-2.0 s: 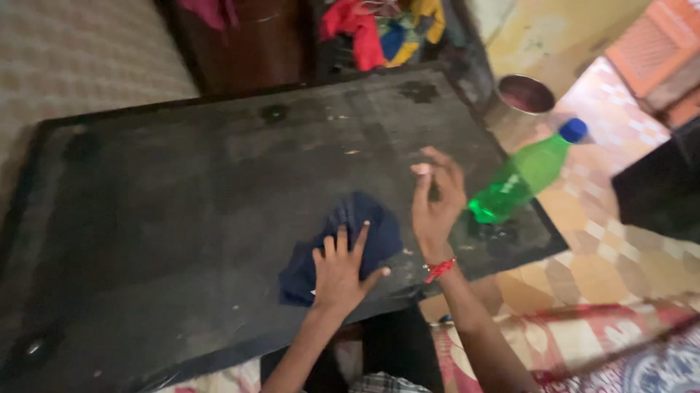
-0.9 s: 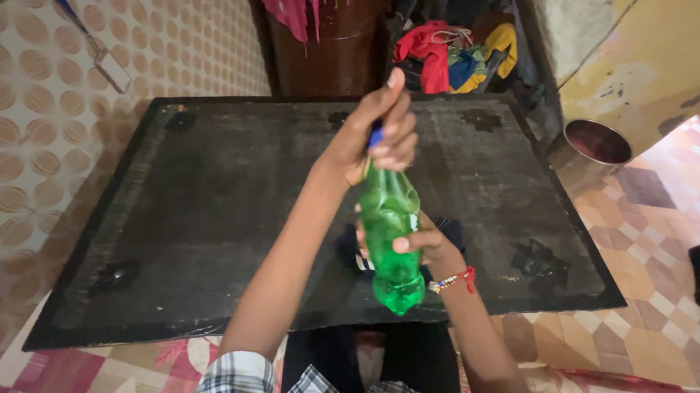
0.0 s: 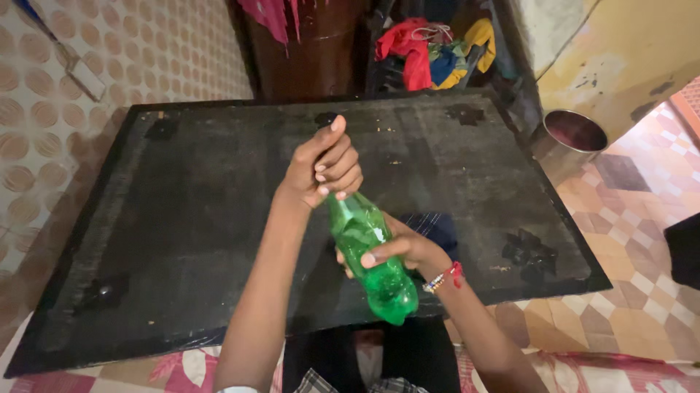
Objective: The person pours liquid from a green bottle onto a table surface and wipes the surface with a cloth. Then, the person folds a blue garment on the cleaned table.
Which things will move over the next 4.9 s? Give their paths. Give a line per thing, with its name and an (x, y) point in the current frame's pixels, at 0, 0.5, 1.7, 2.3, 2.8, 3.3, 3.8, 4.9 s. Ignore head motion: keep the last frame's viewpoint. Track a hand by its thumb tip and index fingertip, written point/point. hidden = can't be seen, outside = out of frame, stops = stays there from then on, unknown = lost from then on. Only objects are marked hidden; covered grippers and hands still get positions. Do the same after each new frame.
green plastic bottle: (366, 249) (356, 226) (329, 221) (337, 173) (336, 173) (376, 171) (418, 174) (515, 183)
blue bottle cap: hidden hidden hidden (195, 275) (177, 286) stops
left hand: (333, 116)/(312, 164) (308, 118)/(316, 160) (285, 164)/(271, 145) (215, 255)/(204, 263) (195, 261)/(186, 274) (203, 259)/(190, 274) (193, 261)/(183, 277) (191, 265)/(183, 282)
right hand: (363, 262)/(340, 231) (335, 239)/(349, 198) (319, 245)/(330, 197) (333, 196)/(329, 151) (332, 196)/(323, 155) (371, 190)/(365, 153) (410, 193)/(410, 155) (495, 190)/(505, 162)

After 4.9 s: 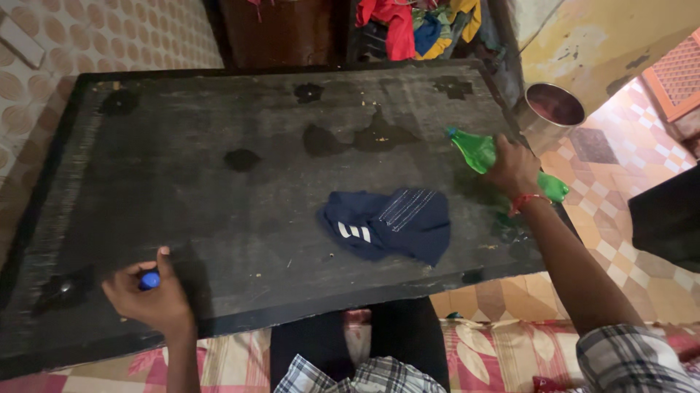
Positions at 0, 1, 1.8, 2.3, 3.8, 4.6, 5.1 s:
green plastic bottle: (505, 166) (325, 187) (304, 192) (372, 186) (523, 329) (687, 376) (635, 370)
blue bottle cap: (149, 281) (72, 341) hidden hidden hidden outside hidden
left hand: (164, 256)/(156, 274) (55, 313)/(89, 332) (150, 225)/(165, 247) (327, 97)/(325, 129) (678, 266)/(583, 283) (476, 243)/(485, 256) (289, 218)/(300, 217)
right hand: (484, 173)/(496, 144) (323, 209)/(309, 160) (282, 219)/(288, 164) (366, 214)/(384, 153) (489, 351)/(495, 292) (655, 350)/outside (596, 328)/(659, 332)

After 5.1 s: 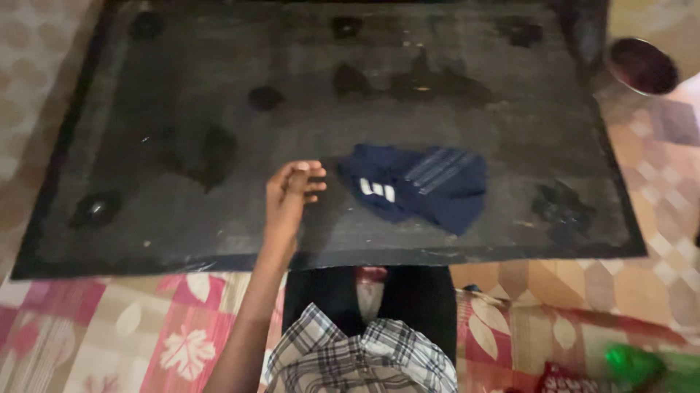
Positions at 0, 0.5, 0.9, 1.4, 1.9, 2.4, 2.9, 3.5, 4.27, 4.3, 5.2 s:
navy cloth with white stripes: (416, 186) (416, 186) (331, 150) (189, 147) (232, 155) (183, 135) (282, 129) (142, 197) (293, 113) (299, 123) (361, 128)
left hand: (305, 166)/(317, 167) (172, 195)/(183, 194) (99, 194)/(98, 192) (92, 197)/(89, 196) (93, 196)/(92, 195) (85, 201)/(89, 195) outside/(11, 222) outside outside/(15, 226) outside/(16, 226) (286, 121)/(280, 107)
right hand: (617, 320)/(689, 334) (384, 198)/(451, 161) (332, 165)/(336, 133) (175, 171)/(135, 152) (224, 181)/(193, 163) (151, 162)/(131, 145) (275, 147)/(258, 125) (112, 243)/(92, 214) (304, 131)/(285, 109) (309, 140)/(287, 118) (348, 157)/(332, 122)

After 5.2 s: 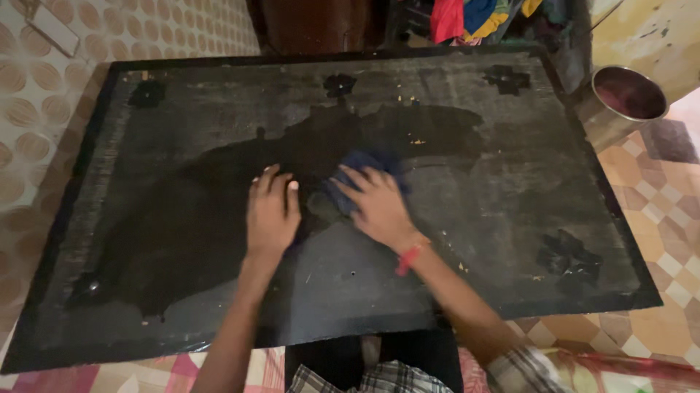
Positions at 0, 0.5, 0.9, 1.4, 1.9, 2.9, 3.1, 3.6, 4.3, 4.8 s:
navy cloth with white stripes: (366, 183) (409, 163) (429, 248) (284, 264) (269, 301) (62, 259) (83, 308) (157, 189) (370, 156) (448, 89)
left hand: (290, 186)/(284, 171) (268, 196)/(271, 191) (267, 187)/(267, 184) (258, 178)/(263, 172) (7, 348)/outside outside/(23, 362) outside/(16, 364) outside (191, 214)/(164, 208) (297, 194)/(266, 171)
right hand: (355, 216)/(337, 182) (386, 169)/(376, 146) (419, 275)/(401, 231) (262, 302)/(244, 257) (283, 341)/(233, 312) (77, 291)/(23, 275) (102, 329)/(41, 328) (170, 206)/(139, 181) (369, 157)/(350, 130) (460, 96)/(448, 72)

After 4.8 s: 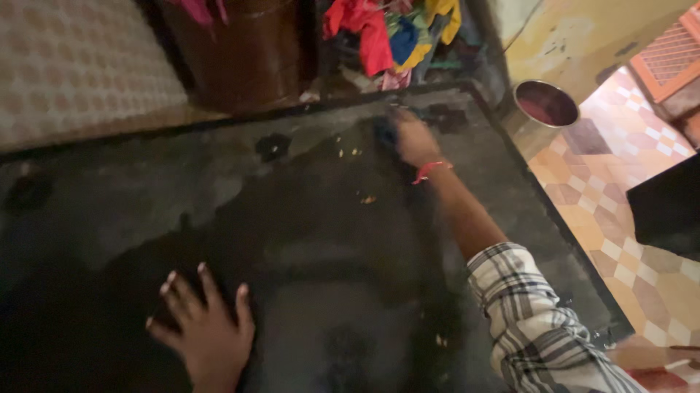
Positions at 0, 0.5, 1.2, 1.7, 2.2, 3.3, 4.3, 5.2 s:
navy cloth with white stripes: (394, 131) (370, 111) (131, 168) outside (27, 243) (270, 169) (358, 321) (455, 187)
left hand: (239, 291)/(196, 270) (233, 299)/(193, 281) (254, 301)/(203, 276) (281, 296)/(233, 282) (262, 302)/(217, 285) (257, 303)/(210, 283) (232, 276)/(236, 270) (131, 286)/(254, 236)
right hand: (408, 137)/(391, 114) (361, 126)/(355, 101) (132, 192)/(107, 166) (34, 324)/outside (66, 251)/(3, 252) (286, 185)/(249, 175) (392, 374)/(336, 363) (449, 200)/(435, 172)

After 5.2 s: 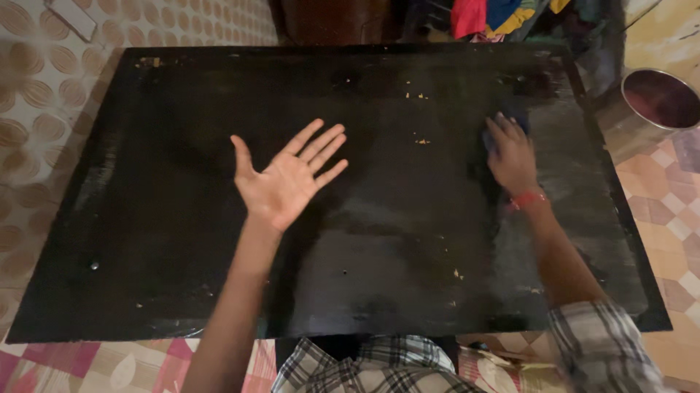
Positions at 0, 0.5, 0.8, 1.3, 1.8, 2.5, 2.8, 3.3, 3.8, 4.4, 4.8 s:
navy cloth with white stripes: (506, 136) (420, 263) (522, 215) (468, 259) (567, 214) (588, 178) (554, 152) (533, 95) (518, 97) (510, 133) (506, 147)
left hand: (225, 135)/(321, 122) (365, 143)/(376, 130) (401, 165)/(380, 130) (403, 160)/(379, 128) (399, 160)/(376, 128) (410, 150)/(387, 118) (419, 143)/(390, 112) (435, 136)/(414, 104) (434, 144)/(409, 110) (394, 165)/(386, 134) (390, 161)/(381, 132)
right hand: (497, 149)/(490, 118) (422, 304)/(390, 256) (517, 240)/(507, 195) (472, 289)/(453, 249) (547, 240)/(548, 197) (581, 200)/(570, 160) (544, 176)/(536, 139) (516, 105)/(519, 74) (501, 114)/(504, 84) (494, 141)/(499, 109) (486, 159)/(495, 126)

